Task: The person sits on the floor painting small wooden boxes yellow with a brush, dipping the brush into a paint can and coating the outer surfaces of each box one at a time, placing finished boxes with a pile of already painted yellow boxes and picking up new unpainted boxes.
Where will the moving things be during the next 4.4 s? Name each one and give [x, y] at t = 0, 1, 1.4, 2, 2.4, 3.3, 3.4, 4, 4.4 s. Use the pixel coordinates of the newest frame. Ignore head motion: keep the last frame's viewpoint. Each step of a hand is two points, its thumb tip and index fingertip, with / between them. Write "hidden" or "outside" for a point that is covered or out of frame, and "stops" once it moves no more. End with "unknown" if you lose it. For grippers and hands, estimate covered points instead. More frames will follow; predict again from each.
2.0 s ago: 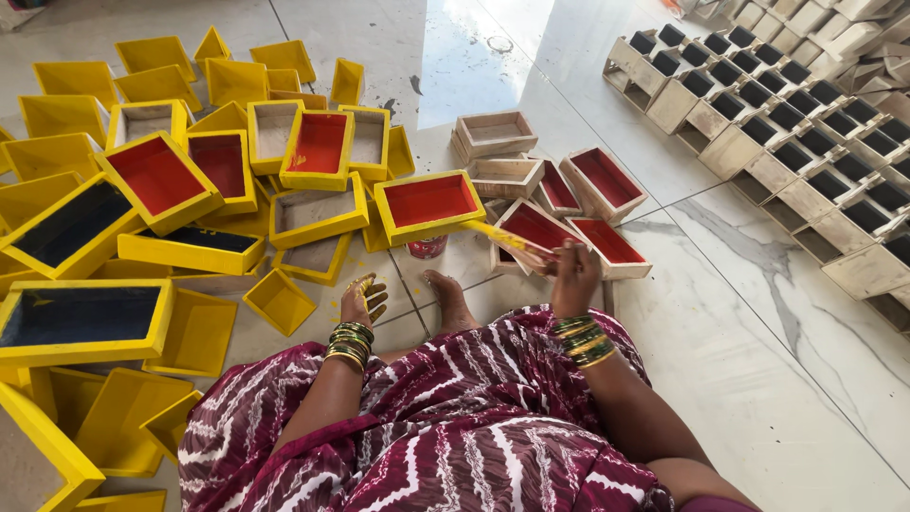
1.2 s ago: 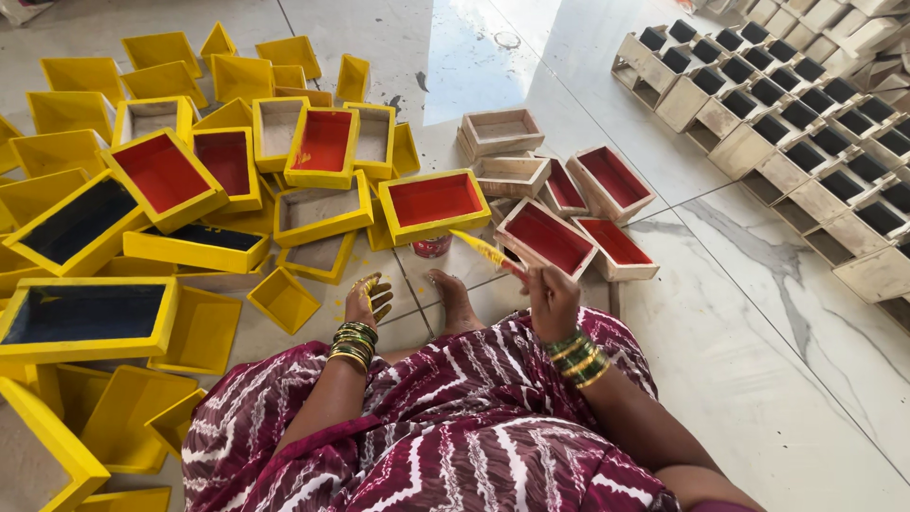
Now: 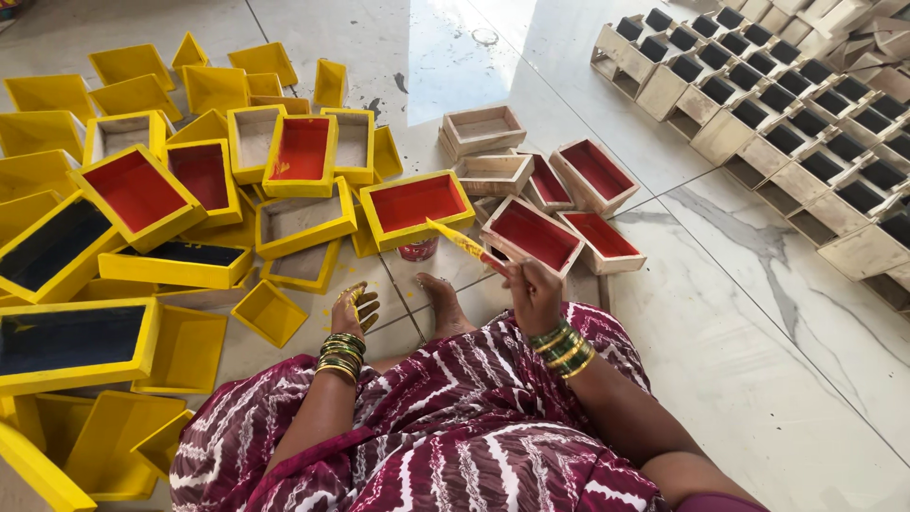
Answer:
paintbrush with red handle and yellow paint: [473, 249] [450, 269] [531, 237] [518, 239] [495, 238] [409, 285] [409, 278] [485, 236] [444, 244]
right hand: [513, 268]/[510, 277] [500, 280]/[498, 293] [585, 246]/[572, 254] [559, 233]/[553, 243] [518, 254]/[520, 264] [448, 309]/[452, 313] [455, 298]/[457, 307] [513, 263]/[517, 268] [460, 268]/[471, 268]

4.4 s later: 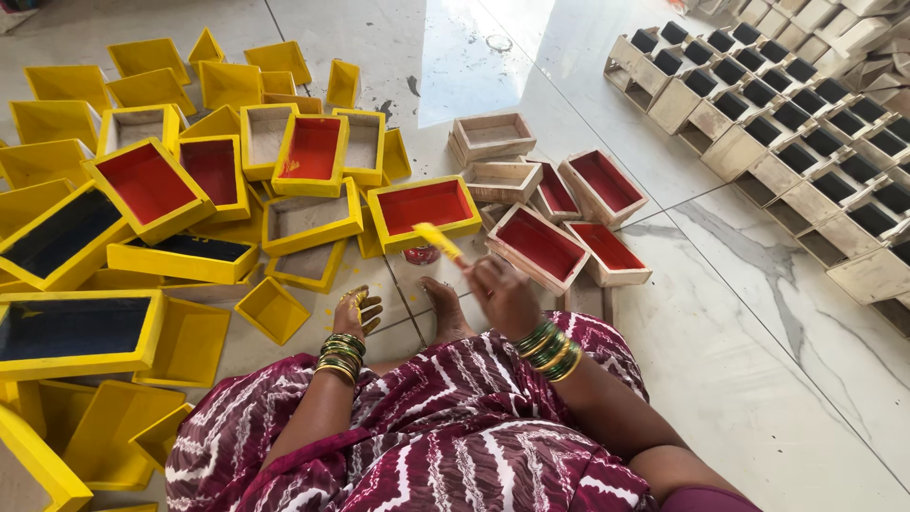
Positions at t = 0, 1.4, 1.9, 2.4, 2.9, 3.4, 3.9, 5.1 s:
paintbrush with red handle and yellow paint: [449, 249] [430, 282] [481, 196] [489, 188] [425, 215] [426, 207] [405, 205] [373, 266]
left hand: [364, 282]/[370, 279] [364, 284]/[371, 280] [365, 290]/[374, 285] [381, 292]/[391, 286] [378, 294]/[389, 287] [377, 292]/[388, 286] [384, 286]/[393, 281] [378, 287]/[375, 285]
right hand: [465, 274]/[475, 275] [477, 293]/[475, 302] [497, 205]/[503, 207] [511, 191]/[510, 197] [436, 247]/[438, 242] [433, 233]/[435, 227] [420, 219]/[422, 214] [360, 320]/[358, 308]

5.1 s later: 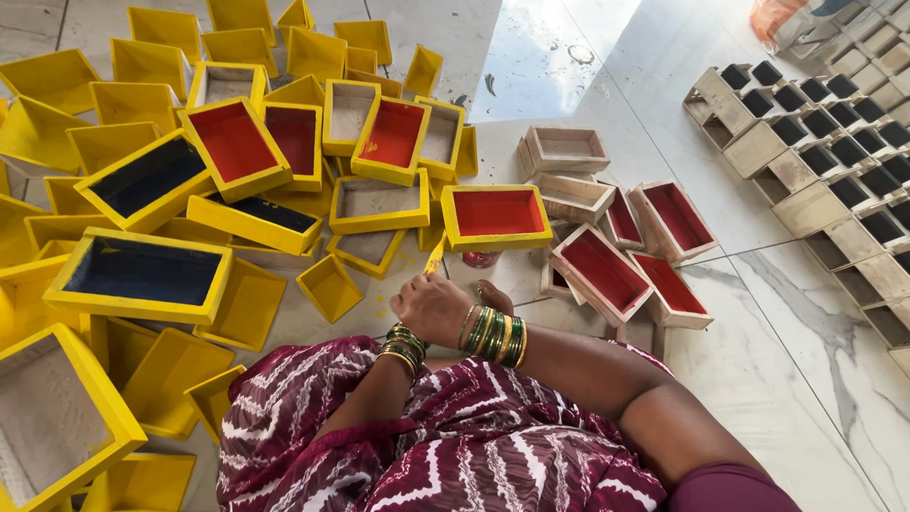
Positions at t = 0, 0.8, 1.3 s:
paintbrush with red handle and yellow paint: [432, 262] [437, 236] [451, 286]
left hand: [429, 282]/[426, 279] [448, 278]/[448, 272] [427, 282]/[432, 285]
right hand: [411, 312]/[410, 300] [408, 289]/[408, 270] [449, 314]/[453, 302]

